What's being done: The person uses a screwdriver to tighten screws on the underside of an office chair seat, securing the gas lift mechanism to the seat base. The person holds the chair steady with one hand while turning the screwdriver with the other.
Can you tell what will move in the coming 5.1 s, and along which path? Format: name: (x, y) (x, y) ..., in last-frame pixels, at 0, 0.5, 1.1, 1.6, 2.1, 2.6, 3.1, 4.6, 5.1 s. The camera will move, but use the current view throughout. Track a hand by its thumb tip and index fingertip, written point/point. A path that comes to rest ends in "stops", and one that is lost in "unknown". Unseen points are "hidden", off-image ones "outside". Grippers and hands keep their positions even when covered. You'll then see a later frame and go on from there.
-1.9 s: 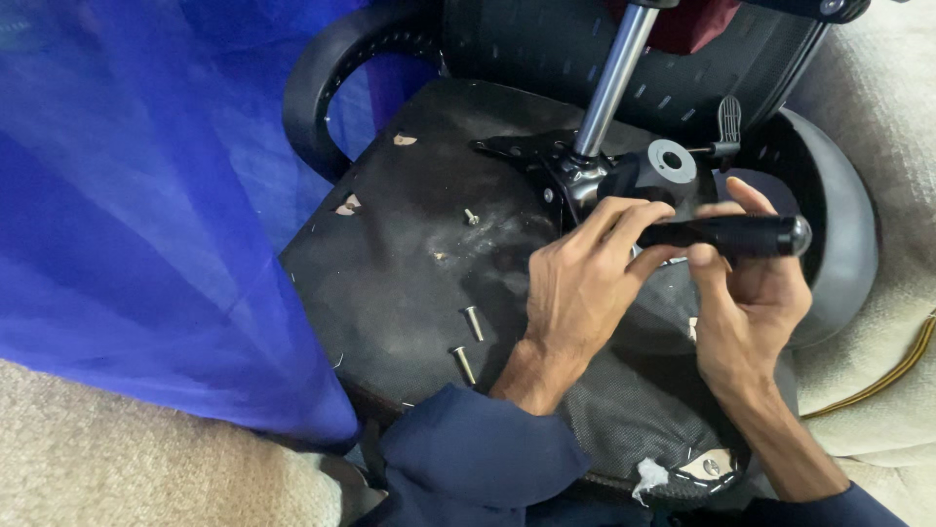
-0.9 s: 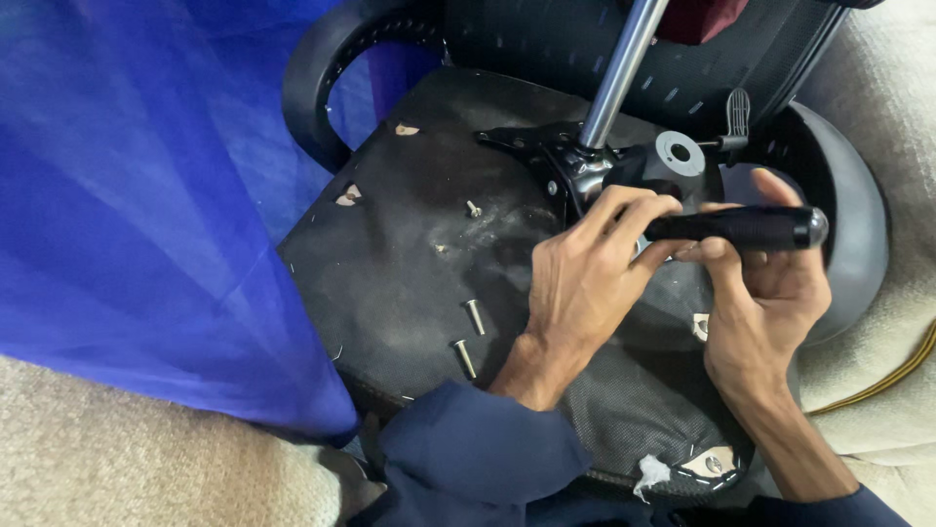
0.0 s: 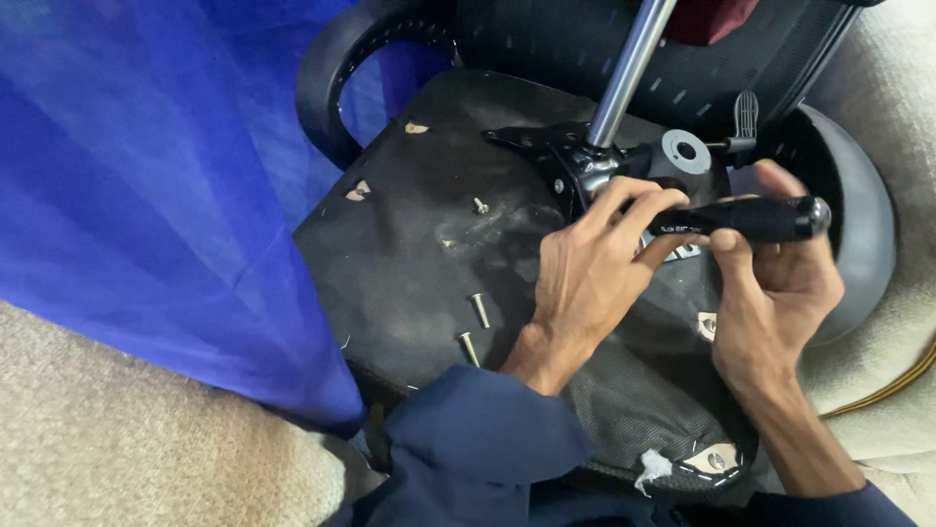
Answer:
black-handled screwdriver: (737, 220) (743, 205) (749, 205) (754, 207) (759, 198) (755, 202) (760, 203) (753, 204) (753, 209)
left hand: (690, 242)/(682, 194) (697, 237)/(692, 189) (707, 238)/(706, 186) (720, 242)/(717, 185) (718, 233)/(719, 178) (713, 235)/(717, 179) (719, 232)/(719, 181) (705, 235)/(707, 181) (705, 238)/(703, 192)
right hand: (717, 222)/(767, 167) (744, 219)/(802, 153) (765, 226)/(805, 162) (777, 224)/(826, 153) (777, 224)/(824, 153) (760, 231)/(823, 146) (764, 218)/(824, 144) (771, 227)/(803, 148) (775, 235)/(802, 155)

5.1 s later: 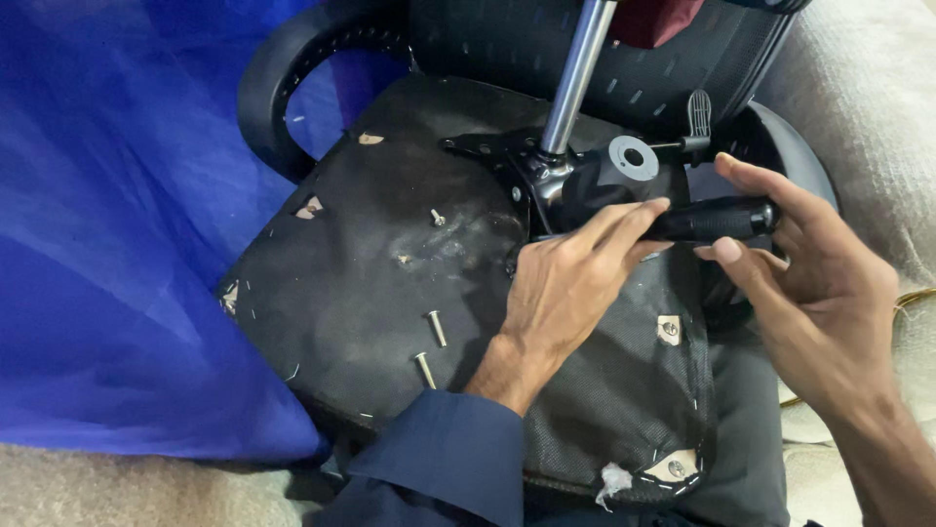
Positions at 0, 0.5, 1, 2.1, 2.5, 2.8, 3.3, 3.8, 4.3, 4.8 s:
right hand: (726, 247)/(747, 166) (727, 234)/(745, 155) (719, 236)/(731, 155) (708, 246)/(723, 185) (717, 241)/(735, 177) (717, 228)/(734, 189) (702, 243)/(705, 198) (699, 242)/(719, 183) (705, 243)/(734, 189) (681, 244)/(693, 195)

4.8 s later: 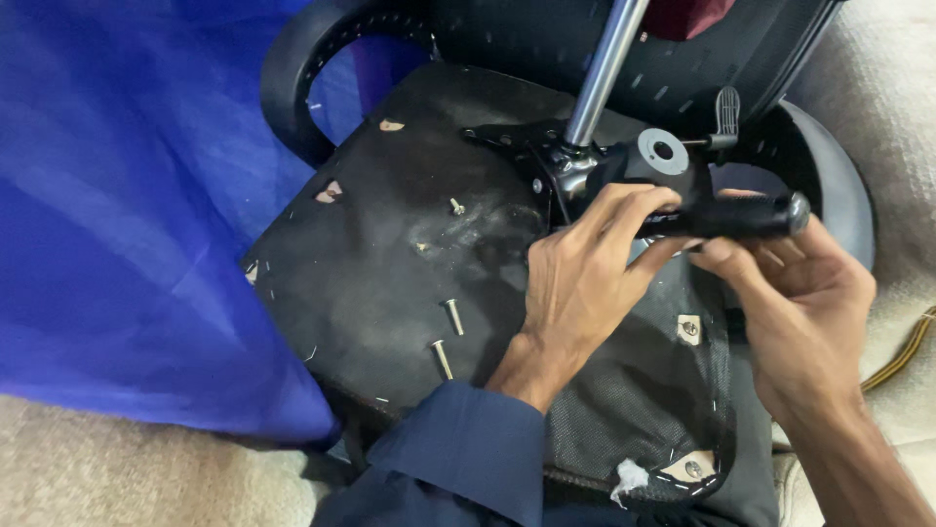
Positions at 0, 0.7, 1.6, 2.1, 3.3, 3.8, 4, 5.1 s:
left hand: (683, 242)/(669, 196) (675, 241)/(679, 187) (680, 249)/(679, 193) (683, 245)/(676, 197) (686, 246)/(677, 192) (676, 251)/(675, 203) (680, 251)/(684, 197) (663, 251)/(661, 207)
right hand: (709, 242)/(723, 192) (724, 249)/(747, 188) (730, 241)/(767, 173) (722, 248)/(758, 175) (731, 226)/(769, 171) (712, 230)/(764, 189) (709, 243)/(754, 198) (690, 240)/(743, 180)

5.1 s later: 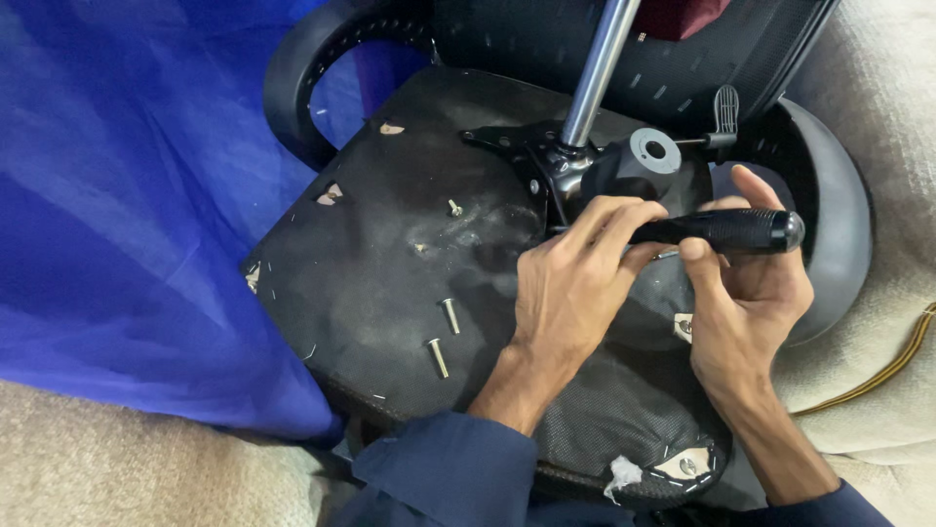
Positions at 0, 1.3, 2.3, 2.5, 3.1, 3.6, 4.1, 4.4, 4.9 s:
black-handled screwdriver: (718, 230) (719, 211) (717, 238) (734, 217) (727, 208) (725, 211) (723, 230) (730, 216) (730, 211)
left hand: (660, 248)/(657, 204) (668, 238)/(665, 188) (672, 251)/(662, 207) (685, 243)/(675, 200) (669, 240)/(663, 196) (661, 230)/(654, 196) (676, 242)/(671, 195) (675, 246)/(674, 195) (673, 243)/(675, 188)
right hand: (686, 237)/(740, 177) (708, 238)/(749, 182) (688, 244)/(725, 193) (714, 234)/(749, 204) (719, 237)/(763, 190) (723, 234)/(763, 183) (704, 237)/(745, 190) (716, 225)/(760, 195) (710, 229)/(757, 185)

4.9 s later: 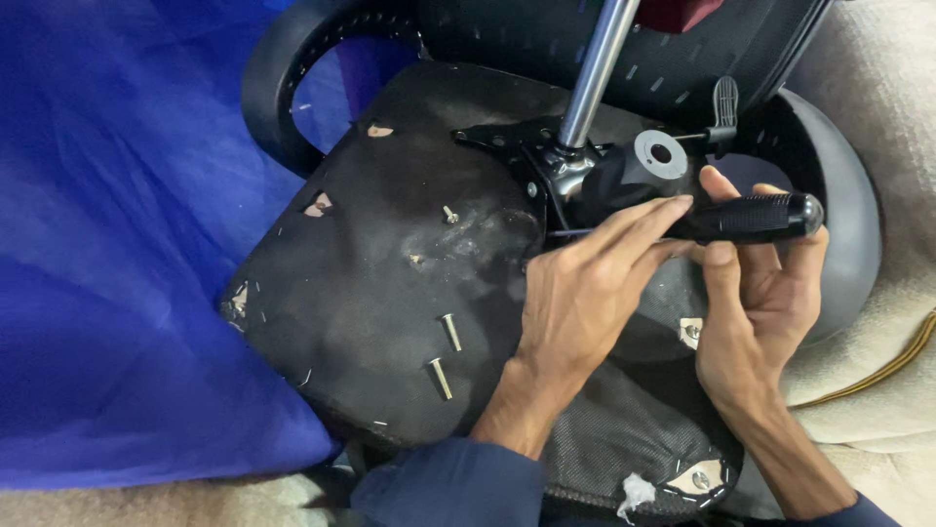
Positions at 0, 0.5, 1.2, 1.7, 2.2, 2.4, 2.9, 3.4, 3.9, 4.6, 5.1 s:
right hand: (716, 238)/(765, 191) (725, 244)/(766, 197) (707, 235)/(761, 192) (706, 229)/(754, 181) (704, 240)/(749, 184) (713, 250)/(742, 196) (716, 244)/(738, 195) (700, 247)/(743, 191) (712, 247)/(744, 198) (708, 232)/(740, 198) (714, 243)/(753, 205)

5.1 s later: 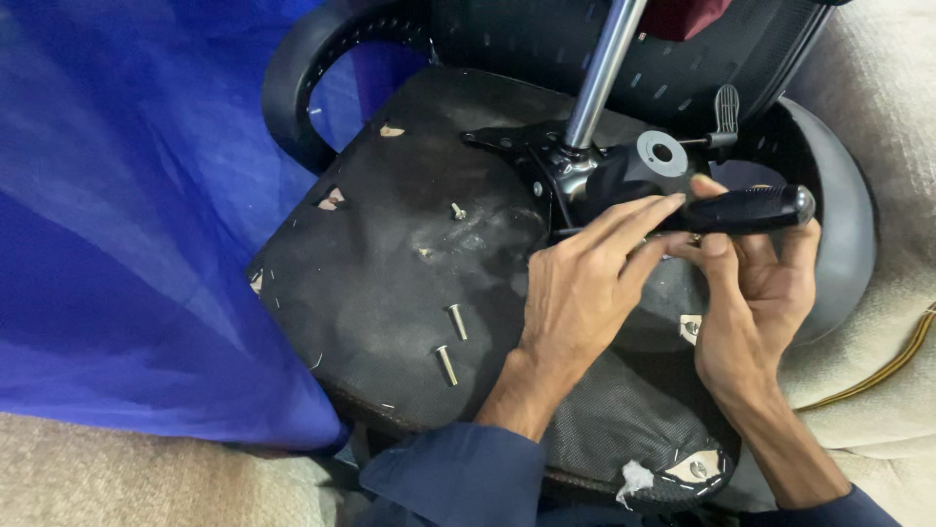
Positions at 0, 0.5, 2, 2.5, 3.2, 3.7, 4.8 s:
left hand: (666, 244)/(670, 196) (670, 233)/(672, 190) (679, 239)/(672, 195) (677, 244)/(673, 201) (687, 238)/(694, 184) (695, 230)/(706, 177) (702, 246)/(693, 184)
right hand: (714, 234)/(752, 197) (715, 230)/(735, 190) (688, 243)/(740, 171) (692, 234)/(737, 175) (720, 231)/(754, 173) (723, 226)/(751, 171) (712, 220)/(759, 161)

